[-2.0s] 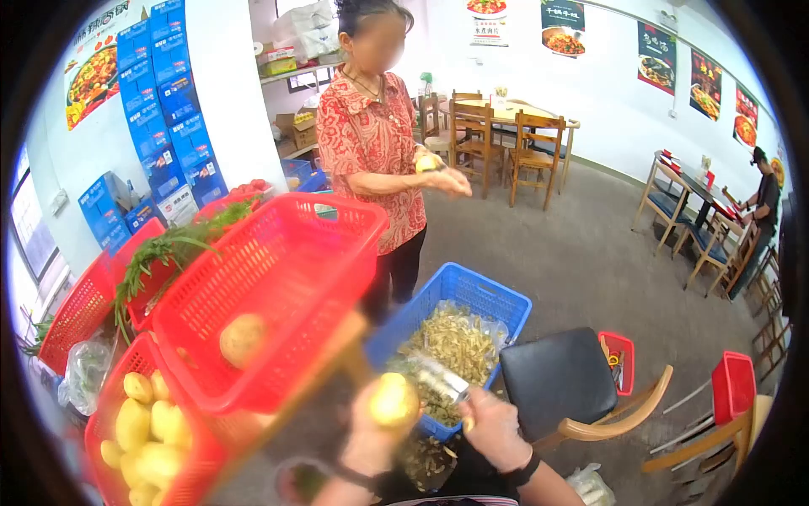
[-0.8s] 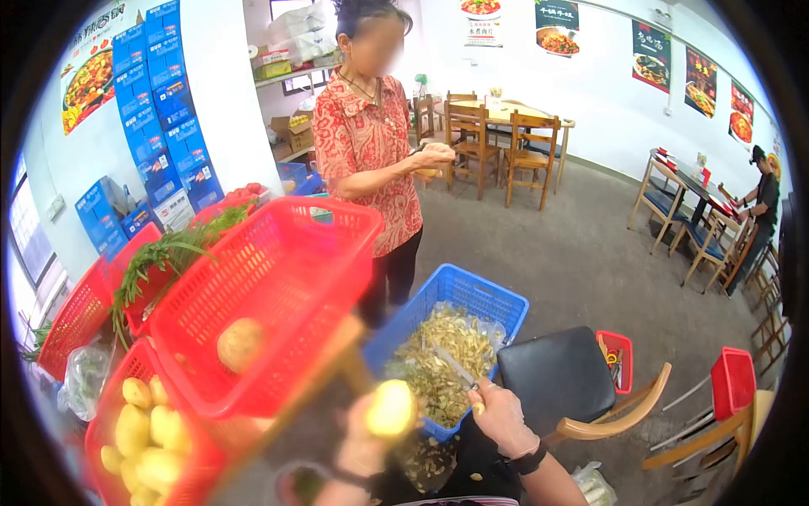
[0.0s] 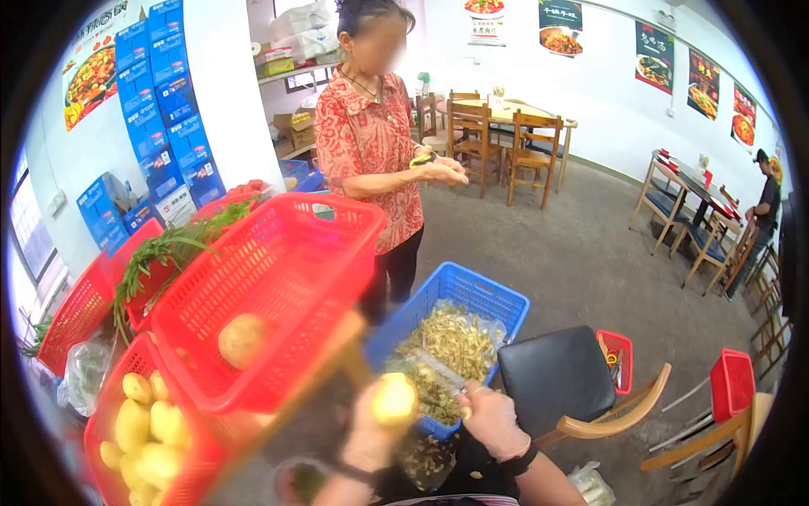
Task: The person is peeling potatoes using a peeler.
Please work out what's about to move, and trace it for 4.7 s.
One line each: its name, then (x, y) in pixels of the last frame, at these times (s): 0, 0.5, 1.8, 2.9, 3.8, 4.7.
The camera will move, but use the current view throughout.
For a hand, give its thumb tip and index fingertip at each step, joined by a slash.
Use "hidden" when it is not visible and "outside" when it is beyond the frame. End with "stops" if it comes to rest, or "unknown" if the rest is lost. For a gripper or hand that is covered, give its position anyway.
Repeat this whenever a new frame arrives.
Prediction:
metal peeler with wooden handle: (446, 377) (452, 376) (439, 383) (429, 398) (442, 380) (445, 377)
right hand: (458, 396)/(466, 391) (465, 391)/(475, 393) (452, 405)/(458, 402) (445, 414)/(455, 409) (451, 399)/(459, 395) (456, 401)/(464, 397)

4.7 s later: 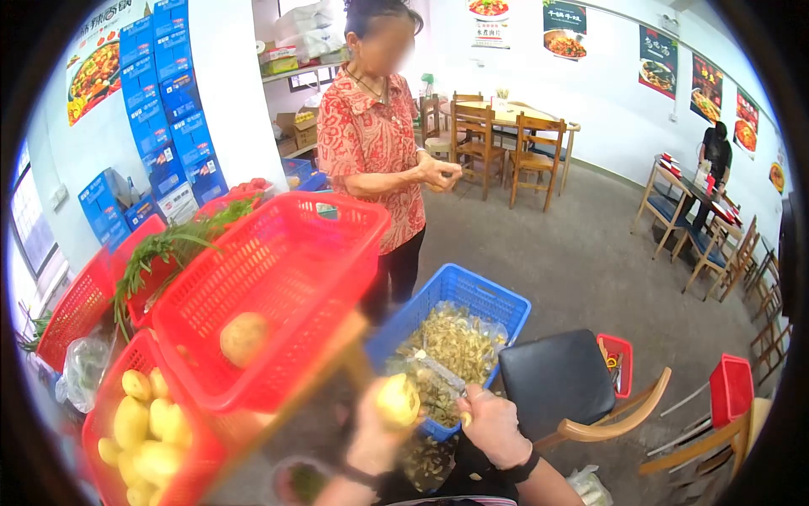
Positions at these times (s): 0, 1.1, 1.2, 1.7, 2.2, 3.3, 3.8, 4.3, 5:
metal peeler with wooden handle: (446, 378) (448, 385) (439, 392) (435, 387) (442, 376) (450, 378) (455, 373) (427, 406) (451, 378)
left hand: (377, 373)/(402, 375) (357, 398)/(405, 392) (344, 380)/(394, 378) (374, 381)/(401, 378) (381, 384)/(391, 376) (418, 415)/(400, 381) (420, 413)/(394, 377) (420, 412)/(400, 378) (415, 413)/(412, 388)
right hand: (457, 402)/(465, 399) (457, 411)/(465, 400) (450, 417)/(458, 404) (448, 408)/(458, 403) (425, 405)/(426, 393) (468, 400)/(475, 394) (471, 392)/(481, 390) (448, 419)/(455, 408) (465, 402)/(473, 397)

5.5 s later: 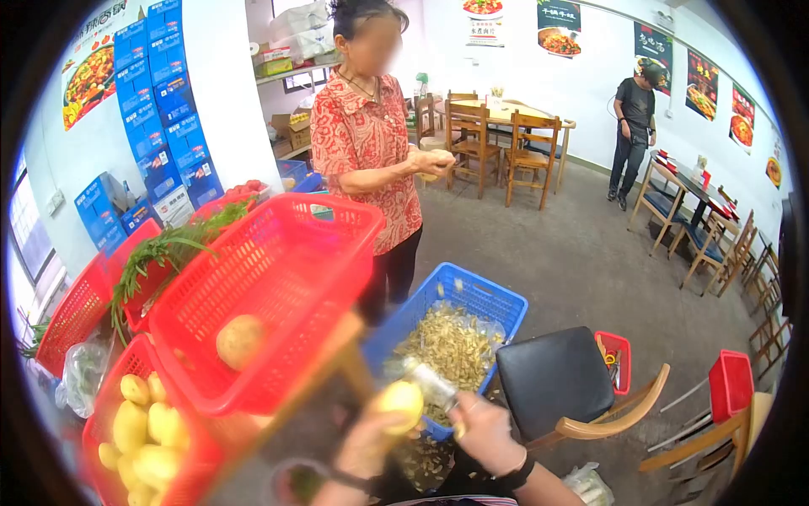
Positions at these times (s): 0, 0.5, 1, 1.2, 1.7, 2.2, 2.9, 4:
metal peeler with wooden handle: (436, 387) (419, 406) (429, 390) (429, 387) (415, 410) (442, 388) (445, 387) (434, 394)
left hand: (400, 411)/(411, 391) (400, 411)/(400, 383) (393, 412)/(406, 391) (389, 415)/(404, 389) (395, 422)/(396, 379) (403, 438)/(393, 386) (404, 441)/(398, 386) (412, 432)/(396, 386)
right hand: (454, 411)/(457, 403) (444, 421)/(449, 409) (444, 414)/(448, 402) (444, 408)/(449, 399) (433, 423)/(435, 408) (458, 410)/(462, 399) (463, 405)/(470, 396) (464, 410)/(475, 405)

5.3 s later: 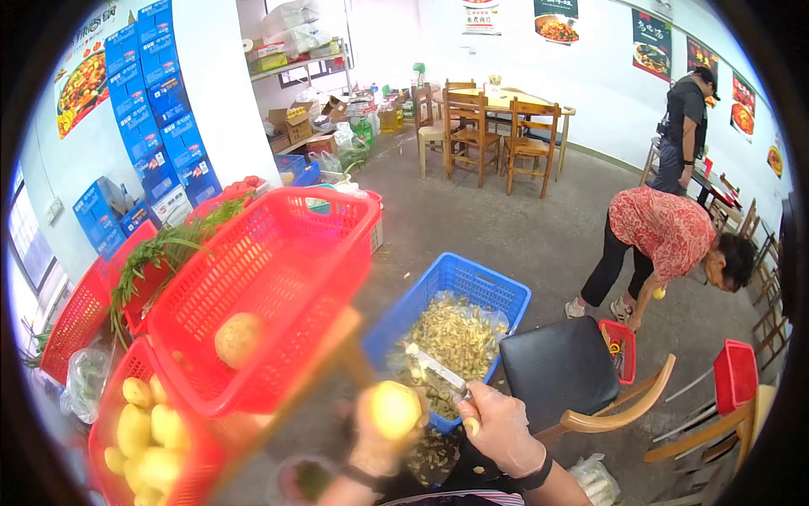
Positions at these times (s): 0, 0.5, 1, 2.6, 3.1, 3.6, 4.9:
metal peeler with wooden handle: (445, 376) (422, 413) (451, 363) hidden hidden hidden (453, 388)
peeled yellow potato: (394, 409) (396, 411) (408, 407) hidden hidden hidden (158, 394)
round brown-skinned potato: (240, 340) (240, 340) (240, 340) (233, 328) (219, 295) (203, 248) (412, 386)
left hand: (365, 380)/(409, 388) (377, 383)/(410, 389) (372, 385)/(404, 391) (239, 329)/(242, 328) (225, 299)/(228, 302) (216, 247)/(210, 237) (375, 360)/(413, 359)
right hand: (460, 402)/(469, 393) (448, 421)/(457, 410) (456, 376)/(456, 386) (447, 428)/(446, 436) (443, 424)/(439, 433) (440, 426)/(439, 436) (470, 408)/(472, 396)

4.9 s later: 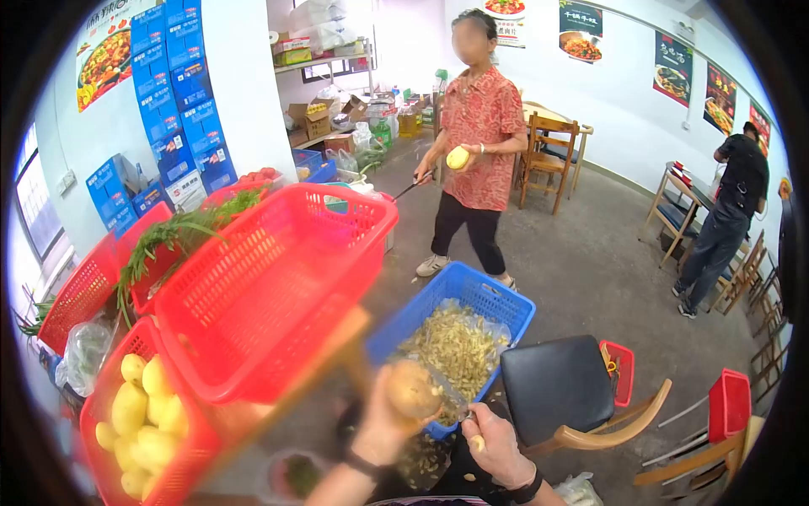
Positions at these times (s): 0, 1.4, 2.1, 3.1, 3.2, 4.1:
metal peeler with wooden handle: (453, 396) (454, 381) (456, 374) (443, 417) stops
round brown-skinned potato: (412, 391) (406, 401) (404, 402) (389, 388) stops
left hand: (378, 362)/(415, 364) (376, 372)/(409, 374) (373, 374)/(406, 376) (361, 364)/(391, 358) stops
right hand: (468, 417)/(470, 406) (458, 404)/(466, 401) (462, 395)/(469, 395) (462, 437)/(477, 430) (462, 436)/(475, 429) (457, 429)/(468, 422)

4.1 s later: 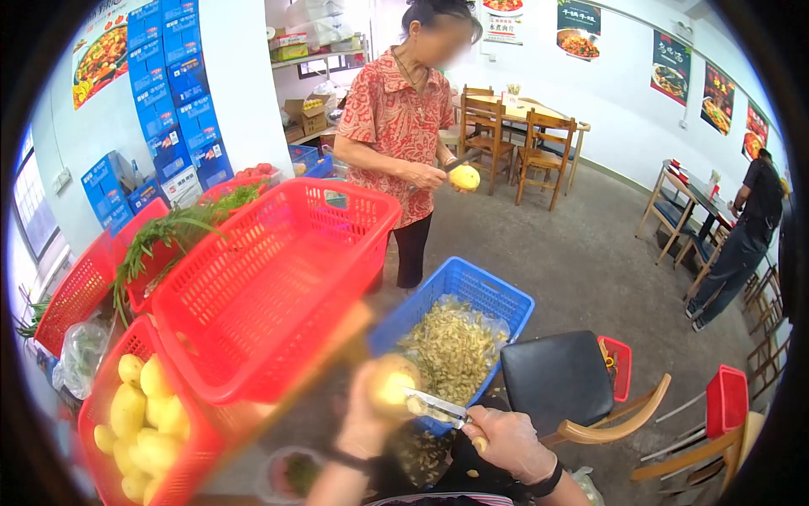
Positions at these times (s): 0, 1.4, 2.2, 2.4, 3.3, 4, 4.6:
metal peeler with wooden handle: (446, 410) (445, 407) (460, 363) (430, 389) (429, 383) (450, 384) (454, 407)
round brown-skinned potato: (393, 386) (412, 393) (406, 402) (405, 406) (404, 401) (391, 394) (392, 403)
left hand: (363, 357)/(398, 360) (385, 364)/(418, 368) (387, 378)/(418, 377) (379, 376)/(412, 374) (373, 370)/(411, 375) (362, 366)/(406, 372) (365, 372)/(406, 382)
right hand: (464, 424)/(474, 417) (460, 423)/(465, 418) (473, 380)/(480, 379) (449, 402)/(457, 399) (456, 392)/(463, 389) (474, 394)/(484, 393) (481, 415)/(487, 405)

